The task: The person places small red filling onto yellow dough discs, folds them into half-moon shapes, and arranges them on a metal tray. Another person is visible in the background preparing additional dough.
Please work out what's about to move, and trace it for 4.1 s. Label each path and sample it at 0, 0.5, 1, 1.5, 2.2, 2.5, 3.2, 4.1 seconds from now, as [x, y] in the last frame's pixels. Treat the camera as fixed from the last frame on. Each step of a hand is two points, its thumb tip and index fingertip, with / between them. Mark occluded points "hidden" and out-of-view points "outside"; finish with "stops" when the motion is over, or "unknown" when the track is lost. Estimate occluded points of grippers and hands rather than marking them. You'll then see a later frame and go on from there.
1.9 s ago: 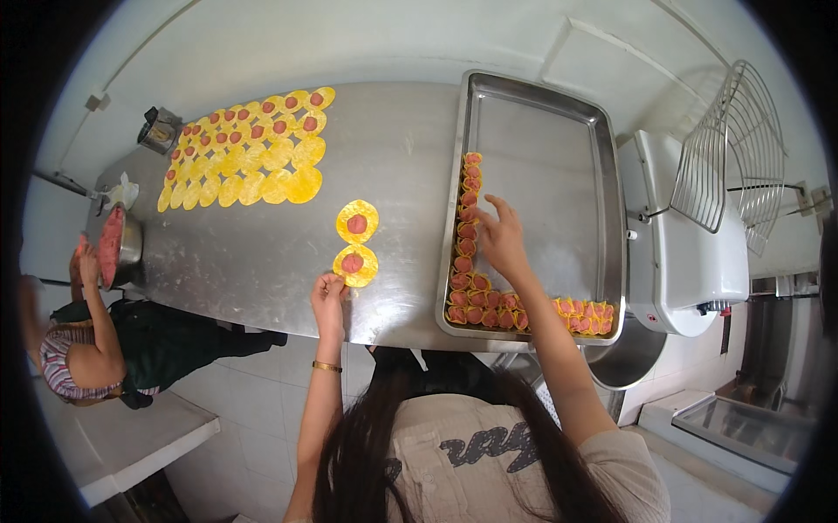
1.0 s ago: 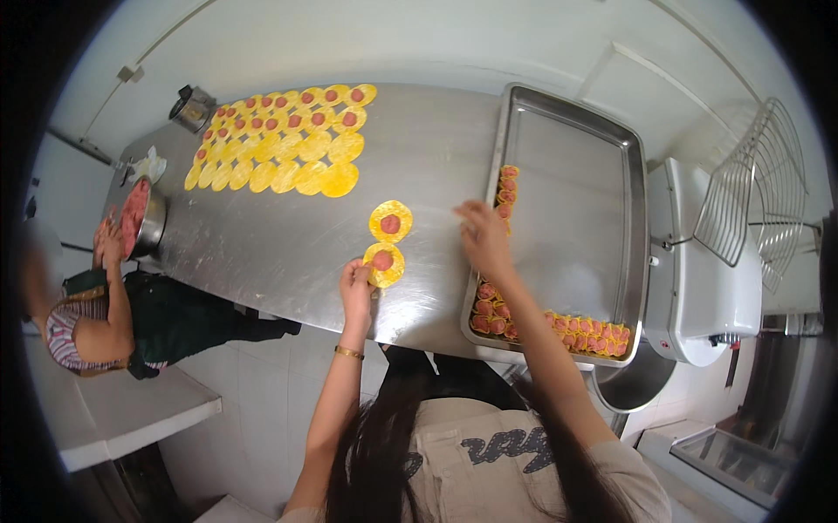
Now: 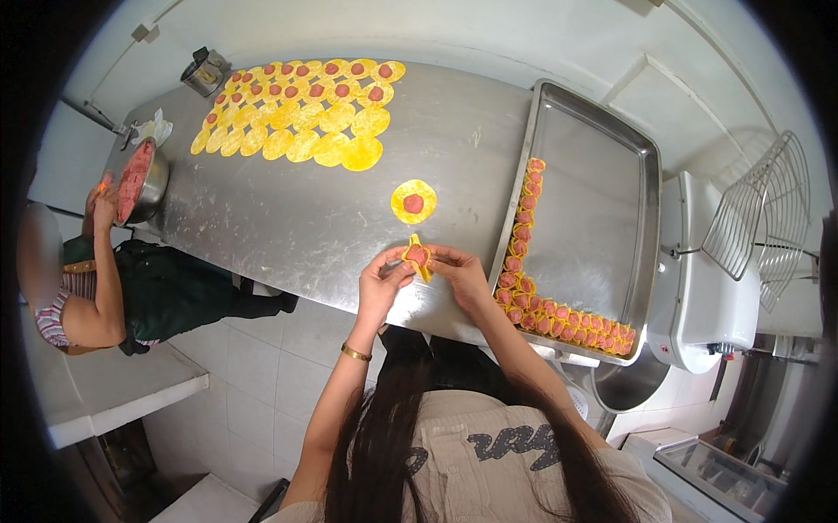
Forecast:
yellow dough disc with red filling: [416, 256] [413, 259] [422, 283] [429, 286] [428, 288] [433, 287] [441, 280] [547, 155]
left hand: [408, 266]/[406, 250] [409, 272]/[401, 264] [420, 293]/[414, 288] [431, 298]/[425, 281] [432, 301]/[430, 285] [431, 296]/[432, 281] [435, 293]/[431, 280] [382, 263]/[374, 261]
right hand: [430, 263]/[426, 250] [427, 266]/[425, 256] [429, 290]/[426, 273] [445, 288]/[436, 276] [447, 294]/[441, 283] [450, 295]/[443, 280] [450, 290]/[451, 268] [545, 166]/[544, 153]

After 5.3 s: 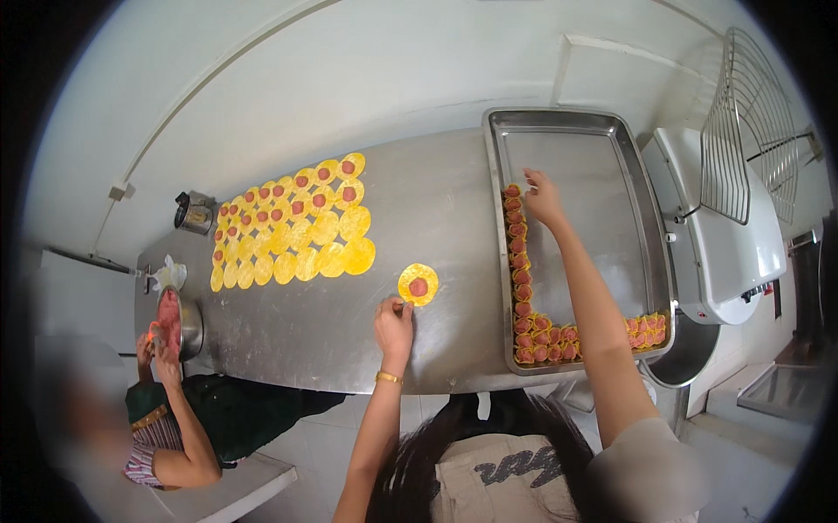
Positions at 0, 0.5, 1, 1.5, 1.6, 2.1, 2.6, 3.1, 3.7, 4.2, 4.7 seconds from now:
yellow dough disc with red filling: [418, 285] [423, 283] [435, 316] [431, 321] [432, 319] [429, 316] [437, 323] [448, 338] [446, 342] [453, 345] [457, 349]
left hand: [409, 306]/[400, 305] [411, 285]/[405, 285] [424, 312]/[422, 304] [428, 316]/[431, 305] [429, 315]/[429, 305] [432, 316]/[429, 313] [440, 327]/[437, 321] [455, 350]/[451, 343] [454, 346]/[446, 332] [456, 347]/[447, 340] [462, 354]/[455, 337]
right hand: [529, 189]/[521, 170] [441, 271]/[446, 264] [457, 306]/[457, 296] [451, 318]/[450, 304] [454, 315]/[452, 306] [451, 321]/[455, 300] [457, 329]/[460, 313] [466, 338]/[464, 325] [463, 341]/[462, 334] [474, 347]/[471, 333] [479, 348]/[469, 335]

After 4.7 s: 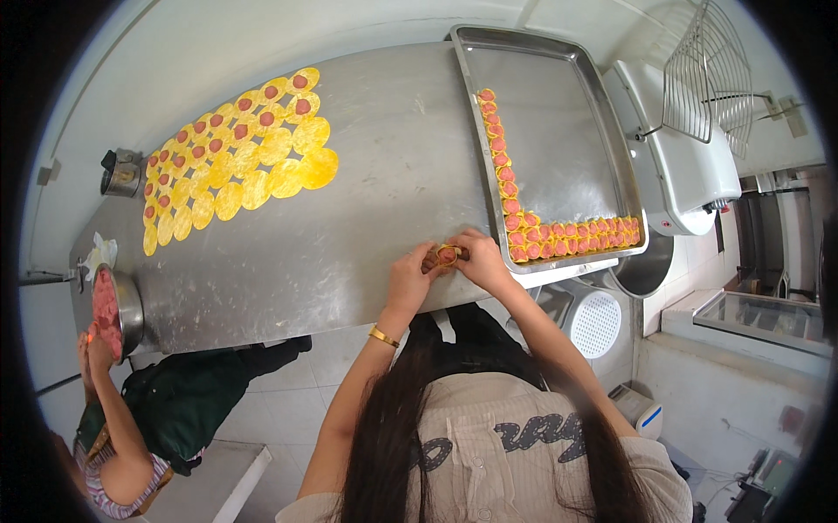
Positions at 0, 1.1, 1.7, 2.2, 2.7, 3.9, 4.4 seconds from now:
yellow dough disc with red filling: [446, 255] [446, 255] [439, 255] [445, 247] [512, 95] [479, 89] [481, 85]
left hand: [444, 266]/[434, 249] [443, 265]/[436, 251] [431, 262]/[428, 248] [423, 235]/[441, 235] [383, 263]/[380, 255] [388, 279]/[381, 273] [374, 276]/[365, 272]
right hand: [461, 258]/[449, 245] [458, 257]/[448, 242] [451, 261]/[438, 242] [440, 255]/[433, 238] [495, 108]/[497, 94] [485, 102]/[476, 94] [337, 90]/[331, 78]

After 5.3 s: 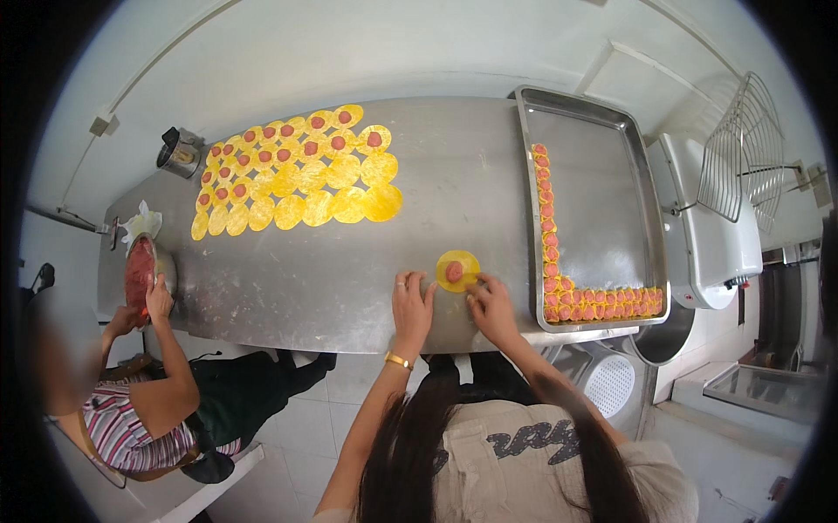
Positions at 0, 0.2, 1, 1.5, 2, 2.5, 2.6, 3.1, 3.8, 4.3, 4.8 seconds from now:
yellow dough disc with red filling: [456, 271] [460, 268] [464, 276] [468, 277] [475, 296] [475, 304] [476, 307] [480, 310] [479, 303] stops
left hand: [431, 285]/[422, 277] [436, 275]/[429, 269] [453, 276]/[453, 266] [457, 275]/[454, 273] [461, 301]/[458, 297] [471, 312]/[466, 295] [471, 315]/[466, 297] [475, 318]/[469, 304] [474, 309]/[468, 297] stops
right hand: [470, 297]/[470, 280] [477, 274]/[481, 262] [475, 279]/[471, 267] [475, 282]/[474, 269] [481, 300]/[477, 285] [487, 302]/[478, 289] [487, 305]/[479, 293] [487, 311]/[477, 296] [490, 306]/[481, 291] stops

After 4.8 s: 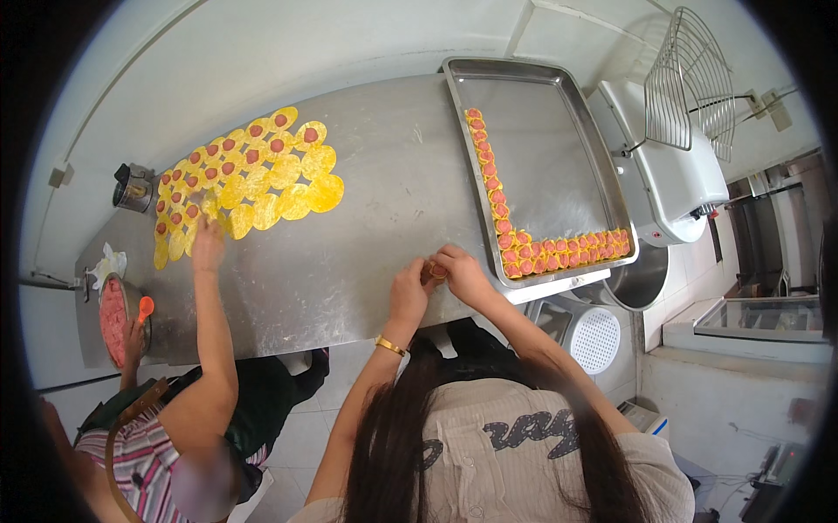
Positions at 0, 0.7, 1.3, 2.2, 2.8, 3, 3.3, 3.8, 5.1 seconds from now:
yellow dough disc with red filling: [433, 271] [538, 219] [530, 236] stops
yellow dough disc with red filling: [281, 119] [281, 119] [281, 119] [281, 119] [295, 116] [346, 119] [413, 207] [424, 236] [422, 236]
left hand: [434, 278]/[428, 269] [411, 293]/[403, 287] [407, 286]/[400, 290] [326, 302]/[316, 303] [333, 304]/[328, 307] [333, 302]/[328, 303] [354, 285]/[346, 283] [417, 246]/[409, 243] [416, 249]/[411, 244]
right hand: [446, 273]/[434, 260] [535, 230]/[529, 213] [537, 243]/[522, 234] [490, 159]/[478, 148] [327, 123]/[318, 118] [376, 142]/[370, 132] [439, 246]/[431, 225] [449, 239]/[453, 230] [434, 245]/[434, 233]

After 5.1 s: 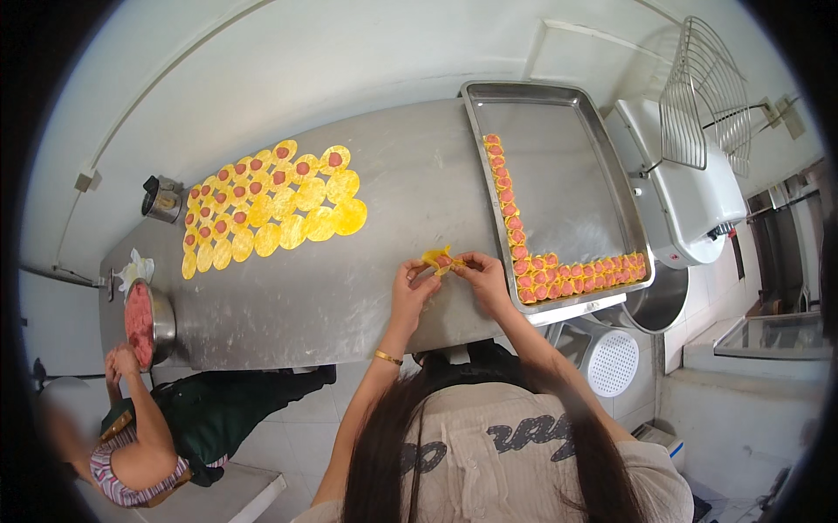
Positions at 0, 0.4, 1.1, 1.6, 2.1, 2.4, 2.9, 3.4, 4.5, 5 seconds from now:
yellow dough disc with red filling: [440, 261] [446, 279] [454, 293] [453, 292] [455, 293] [455, 289] [484, 268] [558, 258] [554, 261] hidden
left hand: [434, 273]/[430, 268] [437, 287]/[433, 285] [451, 302]/[445, 290] [455, 300]/[446, 291] [455, 300]/[447, 291] [455, 299]/[446, 292] [438, 306]/[429, 302] [429, 306]/[421, 305] [422, 309]/[416, 308] [216, 247]/[215, 250]
right hand: [453, 269]/[453, 257] [454, 287]/[452, 273] [461, 293]/[454, 281] [462, 295]/[451, 284] [466, 291]/[457, 281] [464, 292]/[455, 281] [492, 275]/[484, 262] [562, 265]/[551, 255] [560, 252]/[542, 245] [488, 222]/[477, 217]

